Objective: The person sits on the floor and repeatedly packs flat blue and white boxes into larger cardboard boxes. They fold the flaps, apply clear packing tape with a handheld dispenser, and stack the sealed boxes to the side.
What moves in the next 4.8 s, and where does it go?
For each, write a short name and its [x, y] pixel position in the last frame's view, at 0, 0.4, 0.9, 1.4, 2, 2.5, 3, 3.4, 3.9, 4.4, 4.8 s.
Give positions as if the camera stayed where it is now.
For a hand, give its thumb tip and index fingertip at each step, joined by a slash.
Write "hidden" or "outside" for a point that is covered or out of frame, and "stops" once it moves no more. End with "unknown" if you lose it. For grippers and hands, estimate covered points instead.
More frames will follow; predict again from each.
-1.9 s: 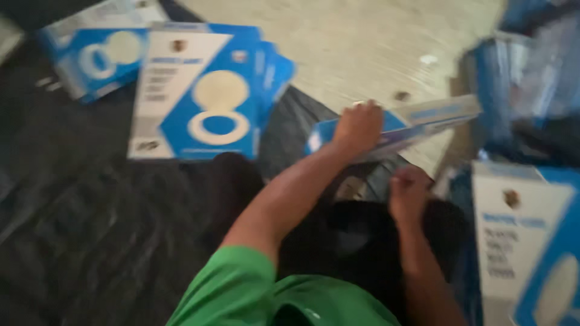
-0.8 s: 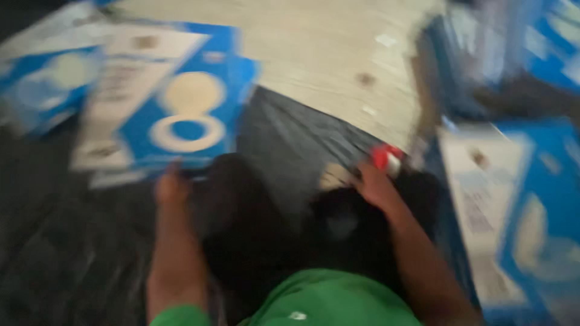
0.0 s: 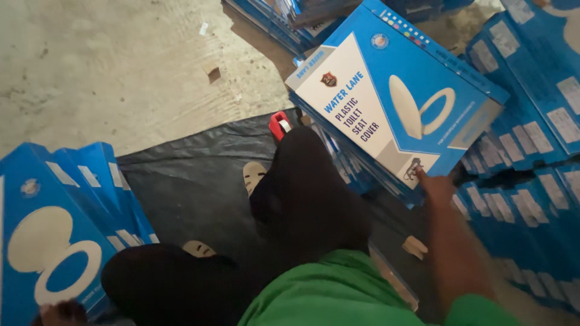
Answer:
blue and white folding toilet seat carton: [395, 100] [405, 89] [392, 46] [209, 161] [190, 182] [199, 166] [200, 172] [198, 173] [203, 170] [207, 157] [212, 153]
left hand: [47, 296]/[36, 301] [122, 241]/[116, 243] [146, 232]/[139, 235] [103, 224]/[57, 223] [97, 225]/[83, 220] [111, 219]/[92, 211] [112, 200]/[90, 210] [103, 196]/[81, 217] [121, 197]/[87, 217] [141, 201]/[91, 213] [145, 200]/[107, 212]
right hand: [414, 167]/[432, 171] [432, 155]/[442, 149] [435, 109]/[450, 104] [300, 156]/[291, 147] [271, 136]/[280, 108] [251, 129]/[268, 88] [251, 120]/[280, 94] [243, 115]/[284, 92] [261, 106]/[266, 100] [258, 119]/[258, 111] [265, 125]/[260, 108]

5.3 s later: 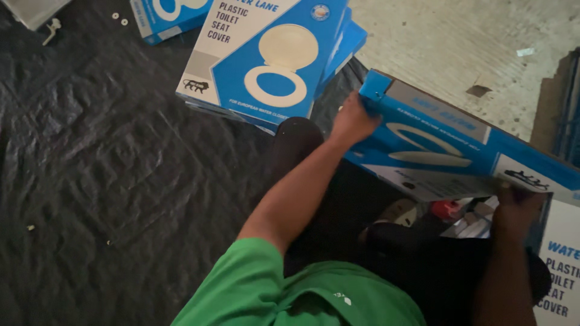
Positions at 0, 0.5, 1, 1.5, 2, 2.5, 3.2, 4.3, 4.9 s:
blue and white folding toilet seat carton: [453, 145] [437, 147] [430, 145] [437, 140] [438, 151] [434, 147] [432, 147] [470, 163] [449, 158]
left hand: [379, 116]/[356, 89] [370, 111]/[355, 82] [363, 111]/[359, 79] [382, 115]/[371, 71] [386, 115]/[359, 91] [383, 116]/[360, 94] [382, 127]/[355, 91] [387, 143]/[393, 111] [374, 136]/[377, 102]
right hand: [500, 185]/[529, 174] [496, 187]/[521, 174] [487, 183]/[523, 170] [488, 183]/[526, 167] [486, 172]/[555, 184] [450, 156]/[497, 129] [440, 157]/[471, 148] [433, 143]/[432, 136] [516, 185]/[547, 178]

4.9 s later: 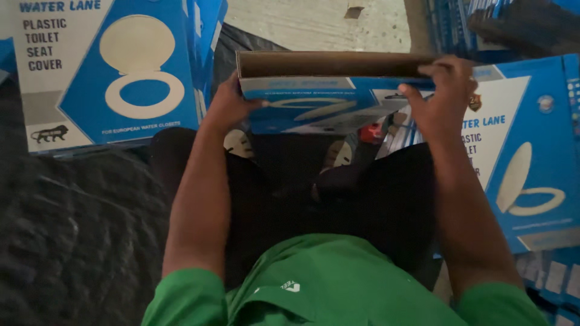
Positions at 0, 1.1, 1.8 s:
blue and white folding toilet seat carton: [340, 93] [331, 82] [320, 89]
left hand: [265, 104]/[252, 68] [256, 75]/[230, 40] [247, 74]/[234, 64]

